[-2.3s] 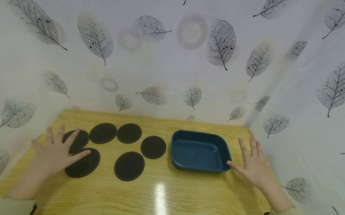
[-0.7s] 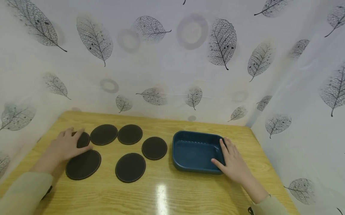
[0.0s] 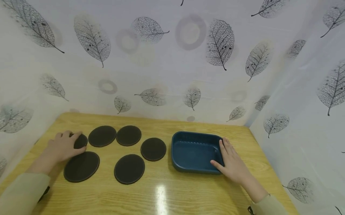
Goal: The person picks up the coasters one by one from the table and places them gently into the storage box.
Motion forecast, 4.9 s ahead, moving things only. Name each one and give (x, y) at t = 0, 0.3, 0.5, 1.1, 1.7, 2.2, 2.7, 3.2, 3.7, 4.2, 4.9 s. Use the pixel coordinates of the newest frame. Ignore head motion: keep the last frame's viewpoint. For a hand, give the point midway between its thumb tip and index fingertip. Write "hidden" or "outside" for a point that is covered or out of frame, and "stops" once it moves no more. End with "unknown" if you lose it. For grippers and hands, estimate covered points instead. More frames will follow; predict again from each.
round black coaster: (75, 143) (74, 144) (75, 142) (94, 137) (121, 133) (142, 135) (162, 141) (181, 147) (190, 151) (186, 156) (186, 155)
left hand: (82, 140) (82, 141) (83, 139) (103, 134) (129, 134) (150, 138) (171, 144) (191, 151) (198, 155) (195, 160) (193, 154)

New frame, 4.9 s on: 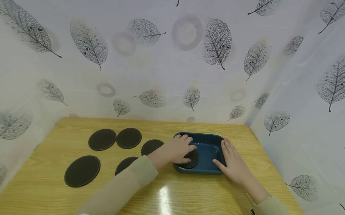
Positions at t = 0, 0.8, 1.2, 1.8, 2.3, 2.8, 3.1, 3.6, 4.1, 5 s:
round black coaster: (102, 139) (102, 139) (102, 139) (102, 139) (102, 139) (102, 139) (102, 139) (102, 139) (103, 139) (114, 133)
left hand: (194, 155) (169, 150) (148, 146) (121, 142) (110, 139) (112, 136) (113, 137) (112, 137) (112, 137) (124, 133)

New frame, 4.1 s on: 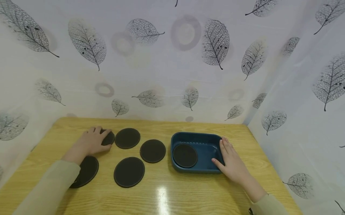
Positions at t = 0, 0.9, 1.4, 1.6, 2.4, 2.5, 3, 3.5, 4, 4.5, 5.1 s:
round black coaster: (101, 139) (113, 133) (133, 133) (141, 134) (171, 140) (175, 142) (188, 148) (187, 152) (186, 155) stops
left hand: (110, 138) (122, 133) (141, 134) (148, 136) (180, 143) (183, 144) (196, 152) (196, 156) (194, 160) (195, 158) (190, 154)

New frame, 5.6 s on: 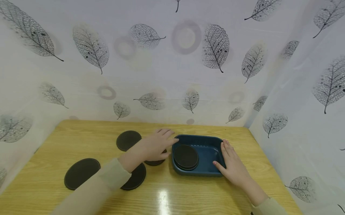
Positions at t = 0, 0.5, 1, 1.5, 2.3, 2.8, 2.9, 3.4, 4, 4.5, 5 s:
round black coaster: (129, 141) (129, 141) (129, 141) (129, 141) (130, 141) (130, 141) (130, 141) (134, 140) (149, 139) (167, 141) (187, 149)
left hand: (174, 147) (152, 140) (140, 138) (140, 141) (140, 141) (140, 142) (140, 142) (144, 141) (158, 142) (177, 144) (197, 154)

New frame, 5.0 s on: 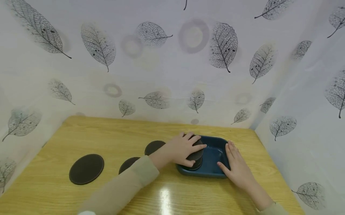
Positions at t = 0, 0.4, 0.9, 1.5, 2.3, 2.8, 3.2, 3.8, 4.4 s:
round black coaster: (191, 149) (194, 154) (192, 156) stops
round black coaster: (157, 152) (157, 152) (157, 152) (157, 152) (157, 152) (157, 152) (157, 152) (156, 150) (162, 143)
left hand: (201, 154) (205, 159) (203, 158) (193, 151) (168, 149) (168, 155) (168, 154) (166, 153) (172, 145)

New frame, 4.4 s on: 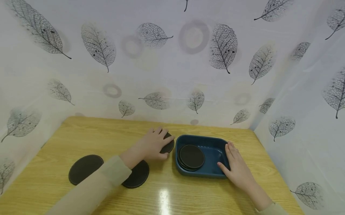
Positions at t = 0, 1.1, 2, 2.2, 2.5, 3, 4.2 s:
round black coaster: (162, 143) (195, 152) (193, 158) stops
left hand: (172, 146) (206, 157) (202, 163) (201, 163) (201, 161) (196, 160) (152, 170)

